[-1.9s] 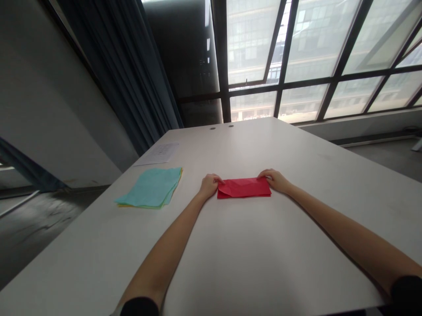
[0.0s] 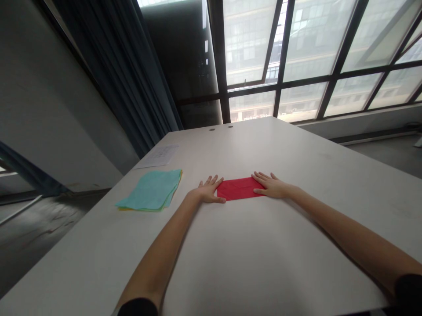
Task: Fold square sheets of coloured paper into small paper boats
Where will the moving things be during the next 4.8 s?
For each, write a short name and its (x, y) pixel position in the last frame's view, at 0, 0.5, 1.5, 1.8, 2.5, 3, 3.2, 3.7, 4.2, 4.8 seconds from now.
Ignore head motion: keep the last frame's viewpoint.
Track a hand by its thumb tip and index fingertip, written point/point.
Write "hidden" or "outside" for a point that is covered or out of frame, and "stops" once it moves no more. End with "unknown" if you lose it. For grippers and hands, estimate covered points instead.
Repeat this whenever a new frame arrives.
right hand: (255, 191)/(252, 175) (261, 195)/(252, 181) (263, 172)/(263, 173) (262, 178)/(261, 174) (265, 178)/(262, 177) (269, 177)/(262, 180) (261, 179)/(259, 180) (247, 194)/(241, 184) (256, 194)/(253, 176) unknown

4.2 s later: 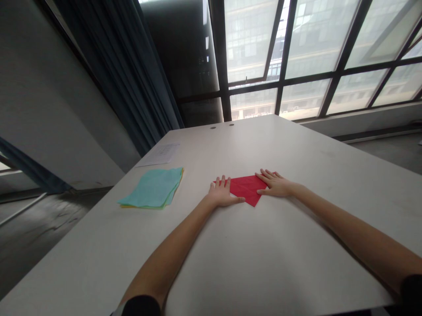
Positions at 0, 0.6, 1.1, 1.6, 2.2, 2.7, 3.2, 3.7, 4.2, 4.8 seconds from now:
red square sheet of paper: (245, 188) (245, 188) (247, 188) (246, 188) (243, 180) (238, 181) (242, 184) (243, 179) (243, 184) (243, 189)
left hand: (242, 199)/(230, 178) (239, 200)/(227, 179) (239, 198)/(237, 183) (239, 203)/(236, 184) (247, 195)/(246, 195) (223, 167)/(222, 168) (214, 185)/(213, 187) (217, 182)/(219, 180) (213, 181)/(218, 181) (233, 184)/(233, 186)

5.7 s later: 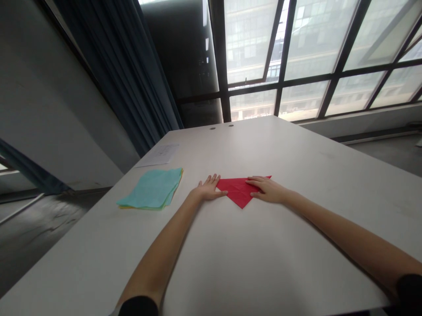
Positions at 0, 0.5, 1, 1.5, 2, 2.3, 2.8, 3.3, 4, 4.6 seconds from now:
red square sheet of paper: (241, 190) (237, 186) (236, 187) (242, 186) (246, 193) (245, 183) (245, 176) (243, 174) (243, 180) (244, 185)
left hand: (226, 192)/(220, 176) (225, 194)/(220, 175) (219, 180)/(218, 175) (222, 187)/(214, 170) (222, 192)/(219, 178) (220, 178)/(211, 166) (229, 171)/(217, 155) (224, 168)/(225, 165) (231, 176)/(231, 169) (238, 177)/(238, 171)
right hand: (252, 195)/(246, 182) (254, 188)/(250, 188) (253, 191)/(255, 191) (253, 173)/(256, 176) (259, 178)/(259, 175) (260, 170)/(260, 168) (265, 164)/(267, 157) (261, 171)/(258, 164) (259, 173)/(257, 170) (253, 177)/(251, 174)

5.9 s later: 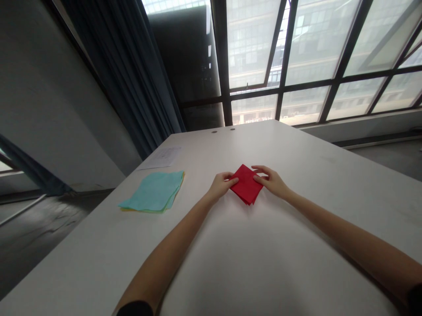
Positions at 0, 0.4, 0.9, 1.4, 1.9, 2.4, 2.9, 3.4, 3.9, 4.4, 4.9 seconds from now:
red square sheet of paper: (246, 184) (244, 188) (246, 194) (245, 193) (244, 191) (245, 188) (248, 186) (246, 192) stops
left hand: (240, 179)/(239, 179) (235, 185)/(239, 185) (240, 195)/(244, 193) (249, 206)/(246, 187) (239, 191)/(235, 183) (235, 187)/(236, 181) (233, 187)/(238, 186) (240, 193)/(239, 191) (238, 193)/(235, 183) (235, 192)/(236, 186) (234, 192)/(238, 195)
right hand: (255, 177)/(252, 168) (255, 182)/(251, 182) (253, 192)/(249, 192) (252, 200)/(246, 189) (252, 194)/(250, 183) (253, 193)/(252, 184) (261, 184)/(256, 184) (256, 191)/(252, 191) (255, 191)/(252, 183) (256, 191)/(255, 188) (258, 190)/(254, 192)

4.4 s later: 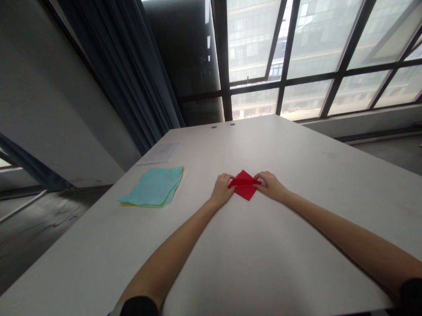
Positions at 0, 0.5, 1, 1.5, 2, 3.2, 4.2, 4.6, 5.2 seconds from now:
left hand: (234, 187)/(236, 180) (233, 186)/(237, 189) (249, 195)/(241, 190) (251, 196)/(239, 191) (241, 189)/(233, 181) (234, 188)/(239, 190) (249, 194)/(243, 186) (249, 195)/(235, 189) (239, 183)/(234, 183)
right hand: (256, 185)/(255, 182) (258, 184)/(253, 186) (252, 191)/(249, 186) (252, 192)/(249, 186) (252, 192)/(247, 187) stops

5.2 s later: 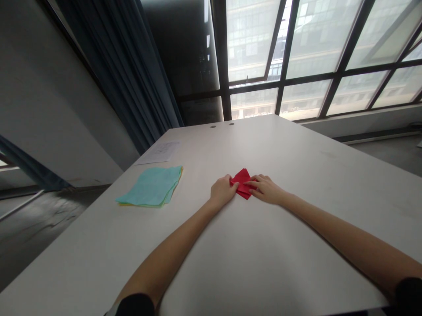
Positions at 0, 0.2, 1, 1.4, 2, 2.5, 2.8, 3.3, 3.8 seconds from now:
red square sheet of paper: (243, 183) (243, 182) (244, 172) (242, 172) (241, 179) (241, 183) (242, 184) (241, 185) (241, 188)
left hand: (237, 183)/(233, 183) (237, 183)/(235, 182) (234, 176)/(227, 173) (239, 176)/(241, 176) (238, 183)/(239, 176) (233, 185)/(236, 176) (233, 186)/(232, 176) (231, 185)/(232, 179) (230, 186)/(237, 188)
right hand: (250, 191)/(244, 185) (251, 189)/(245, 182) (248, 181)/(256, 166) (252, 185)/(245, 177) (246, 195)/(242, 189) (253, 183)/(250, 174) (253, 184)/(250, 178) (254, 184)/(253, 182) (256, 184)/(251, 185)

